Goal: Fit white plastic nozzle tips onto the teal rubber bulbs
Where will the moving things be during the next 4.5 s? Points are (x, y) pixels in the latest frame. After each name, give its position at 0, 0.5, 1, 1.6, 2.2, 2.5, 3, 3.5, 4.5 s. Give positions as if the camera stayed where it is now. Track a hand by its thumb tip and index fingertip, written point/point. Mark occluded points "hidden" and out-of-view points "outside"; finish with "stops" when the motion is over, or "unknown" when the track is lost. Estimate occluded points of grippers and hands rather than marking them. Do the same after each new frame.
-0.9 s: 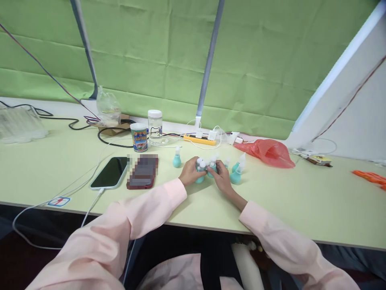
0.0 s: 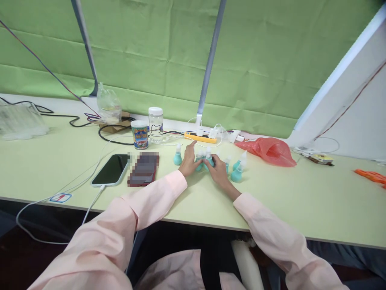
white plastic nozzle tip: (209, 151) (209, 155) (205, 152) (204, 156) (206, 155) (206, 153) (207, 152) (209, 154) (216, 152)
left hand: (203, 159)/(198, 142) (202, 157)/(202, 147) (198, 163)/(203, 149) (196, 159)/(203, 151) (201, 160)/(204, 155) (200, 161)/(206, 153) (199, 164)/(207, 150) (198, 161)/(207, 151) (215, 148)/(220, 149)

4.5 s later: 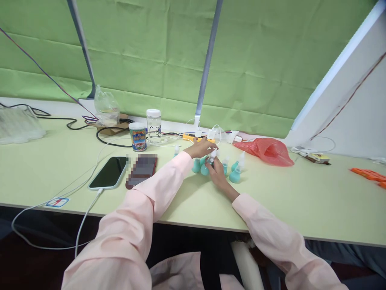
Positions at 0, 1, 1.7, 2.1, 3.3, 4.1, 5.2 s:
teal rubber bulb: (211, 164) (206, 174) (206, 176) (205, 177) (208, 174) (210, 180) (211, 180)
white plastic nozzle tip: (214, 153) hidden hidden (199, 172) (196, 182) stops
left hand: (212, 149)/(218, 150) (204, 146)/(208, 145) (207, 163)/(199, 168) (203, 162)/(196, 176) (199, 169)/(197, 170) (204, 171)/(206, 170) (203, 168)/(203, 165)
right hand: (208, 163)/(207, 162) (205, 166)/(207, 170) (204, 179)/(205, 179) (204, 181)/(204, 183) (205, 178)/(206, 177) (204, 176)/(202, 175) (206, 173)/(206, 174)

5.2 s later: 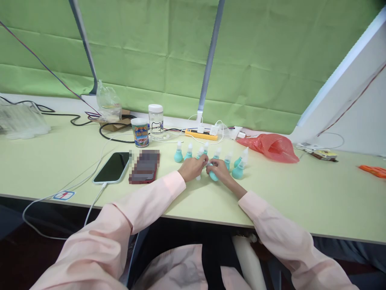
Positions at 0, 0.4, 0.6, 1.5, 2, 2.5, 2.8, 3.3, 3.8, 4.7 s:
teal rubber bulb: (213, 175) (213, 174) (215, 173) (210, 168) (210, 171) (211, 171) (212, 170) (213, 170) stops
left hand: (206, 163)/(205, 160) (206, 161)/(207, 160) (207, 161)/(206, 158) (200, 160)/(202, 162) (210, 164)/(199, 171) (210, 163)/(200, 170) (210, 162)/(200, 169) (211, 162)/(199, 168) (211, 162)/(199, 167) (202, 163)/(192, 165)

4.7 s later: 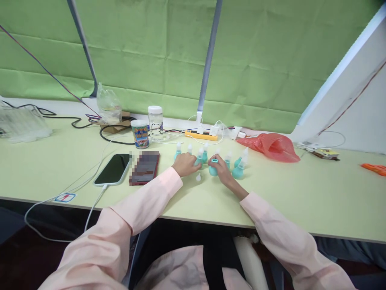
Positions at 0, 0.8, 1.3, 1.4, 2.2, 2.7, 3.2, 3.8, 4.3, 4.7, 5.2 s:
teal rubber bulb: (213, 168) (208, 176) (212, 175) stops
teal rubber bulb: (178, 155) (178, 155) hidden hidden hidden (207, 167) (210, 173) (210, 173) (205, 178) (210, 178) (215, 172)
teal rubber bulb: (189, 153) (189, 153) (189, 153) (189, 153) (187, 157) (198, 170) (191, 181) (194, 179) (195, 177) (198, 177) (205, 168)
white plastic nozzle tip: hidden hidden hidden hidden hidden (197, 141) (199, 156) hidden hidden hidden hidden
left hand: (201, 164)/(192, 166) (202, 166)/(191, 168) (185, 143)/(185, 137) (184, 144)/(185, 137) (185, 144)/(184, 143) (199, 145)/(199, 147) (207, 153)/(201, 164) (197, 145)/(203, 158) (194, 147)/(193, 157) (194, 143)/(192, 152) (189, 167)/(189, 165)
right hand: (211, 162)/(211, 163) (206, 168)/(207, 170) (210, 166)/(212, 168) (209, 165)/(212, 167) (208, 164)/(212, 166) (206, 177)/(210, 160) (205, 175)/(204, 167) (197, 179)/(204, 172) (193, 185)/(198, 179) (195, 185)/(204, 178) (200, 174)/(213, 173)

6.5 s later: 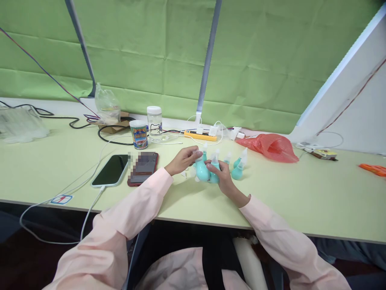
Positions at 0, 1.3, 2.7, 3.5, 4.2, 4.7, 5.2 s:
teal rubber bulb: (202, 171) (209, 160) stops
left hand: (203, 152)/(196, 160) (203, 156)/(204, 158) (204, 156)/(203, 152) (201, 161)/(204, 161) (200, 160)/(202, 162) (202, 156)/(200, 157) (200, 155)/(200, 156)
right hand: (205, 167)/(203, 166) (206, 163)/(215, 161) (208, 162)/(218, 162) (205, 165)/(215, 166) (206, 165)/(216, 166) (206, 164)/(214, 163) (207, 164)/(214, 163)

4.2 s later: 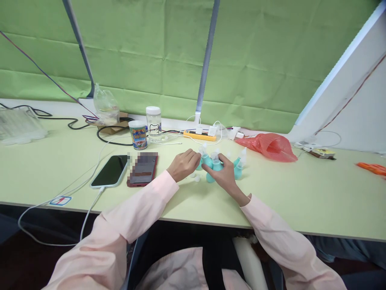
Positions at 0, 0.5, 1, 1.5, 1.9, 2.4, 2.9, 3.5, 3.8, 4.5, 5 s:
teal rubber bulb: (217, 164) (218, 163) (218, 163) (219, 165) (219, 164) (217, 164) (220, 163) (215, 167) (211, 170) (213, 173) (209, 176)
teal rubber bulb: (207, 161) (208, 161) (208, 161) (210, 160) (211, 158) (211, 157) (213, 157) (206, 164) (204, 166) (200, 167) (198, 166)
left hand: (200, 160)/(202, 162) (201, 156)/(200, 157) (199, 155)/(199, 156) (200, 156)/(198, 156) (199, 158)/(201, 156) (199, 158)/(196, 157) (191, 160)/(194, 159) (187, 159)/(193, 158) (199, 159)/(195, 168) (201, 160)/(192, 165) (198, 159)/(191, 164)
right hand: (205, 165)/(216, 165) (206, 164)/(214, 163) (206, 164)/(214, 163) (209, 163)/(216, 163) (211, 162)/(216, 157) (212, 161)/(216, 156) (212, 161)/(217, 156) (205, 167)/(209, 161) (201, 171)/(203, 164) (201, 172)/(203, 171) (204, 174)/(202, 170)

